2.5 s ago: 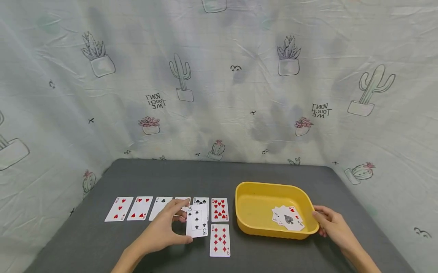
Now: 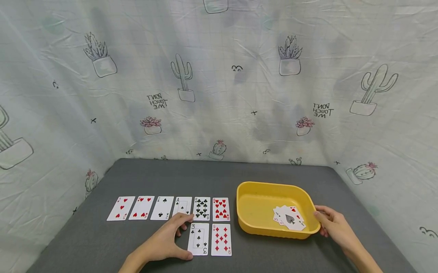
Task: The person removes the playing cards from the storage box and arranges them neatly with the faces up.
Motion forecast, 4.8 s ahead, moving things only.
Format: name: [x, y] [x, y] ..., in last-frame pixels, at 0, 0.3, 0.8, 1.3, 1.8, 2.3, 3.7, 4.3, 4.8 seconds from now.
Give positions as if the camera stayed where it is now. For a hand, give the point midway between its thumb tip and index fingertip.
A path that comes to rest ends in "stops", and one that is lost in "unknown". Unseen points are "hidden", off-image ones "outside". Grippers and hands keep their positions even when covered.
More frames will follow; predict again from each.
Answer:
ace of spades playing card: [290, 219] [290, 219] [290, 219] [290, 219] [286, 211] [287, 211] [287, 211] [288, 203] [262, 196]
left hand: [192, 237] [192, 234] [238, 202] [283, 214] [282, 213] [284, 211] [284, 210] [283, 203] [255, 197]

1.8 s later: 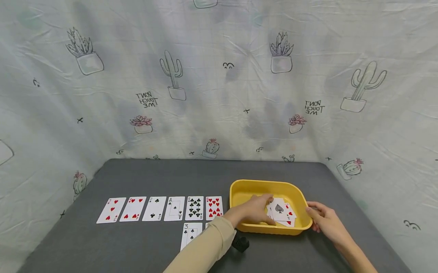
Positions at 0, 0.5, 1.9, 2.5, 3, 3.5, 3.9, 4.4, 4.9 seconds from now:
ace of spades playing card: [279, 209] [279, 210] [279, 209] [281, 202] [254, 197] [209, 207] [178, 220] [167, 234] [168, 240]
left hand: [275, 212] [276, 210] [277, 209] [275, 203] [247, 198] [201, 208] [171, 222] [160, 235] [161, 240]

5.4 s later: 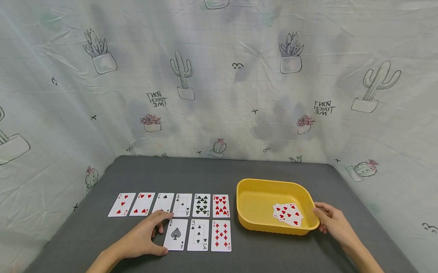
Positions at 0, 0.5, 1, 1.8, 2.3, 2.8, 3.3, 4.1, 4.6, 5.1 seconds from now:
eight of hearts playing card: [287, 213] [287, 213] [287, 213] [287, 213] [287, 213] [287, 212] [274, 211] [274, 208] [276, 210] [277, 212]
left hand: [170, 235] [169, 235] [169, 235] [229, 201] [276, 210] [279, 213] [267, 208] [274, 209] stops

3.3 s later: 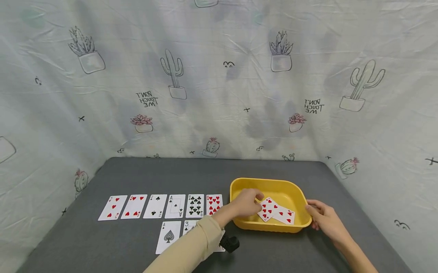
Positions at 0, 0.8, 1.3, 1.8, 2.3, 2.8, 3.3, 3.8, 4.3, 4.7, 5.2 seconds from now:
eight of hearts playing card: [267, 209] [267, 207] [269, 209] [270, 210] [273, 205] [265, 198] [235, 196] [182, 221] [152, 235] [145, 245] [147, 244]
left hand: [260, 207] [267, 207] [267, 208] [268, 209] [270, 204] [263, 197] [231, 195] [178, 221] [147, 237] [140, 245] [141, 246]

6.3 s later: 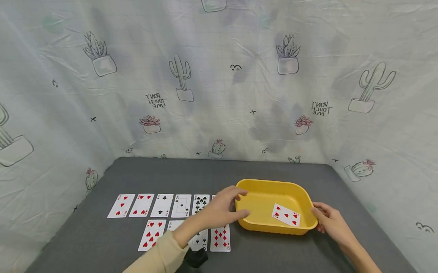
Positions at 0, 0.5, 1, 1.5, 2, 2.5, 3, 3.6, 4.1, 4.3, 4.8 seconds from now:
five of hearts playing card: [286, 215] [286, 215] [286, 211] [286, 211] [286, 211] [287, 212] [288, 214] [289, 215] [287, 213] [287, 213] [277, 202]
left hand: [247, 204] [279, 213] [276, 209] [283, 210] [282, 210] [283, 212] [285, 212] [285, 214] [285, 212] [285, 211] [272, 200]

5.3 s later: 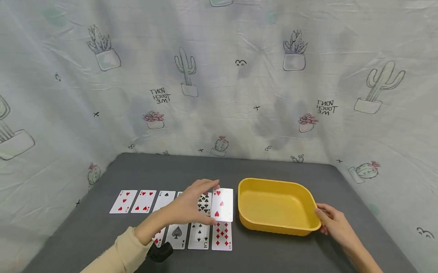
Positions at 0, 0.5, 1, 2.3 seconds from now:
five of hearts playing card: [222, 205] [164, 212] [135, 226] [133, 230]
left hand: [216, 202] [158, 211] [127, 226] [128, 220]

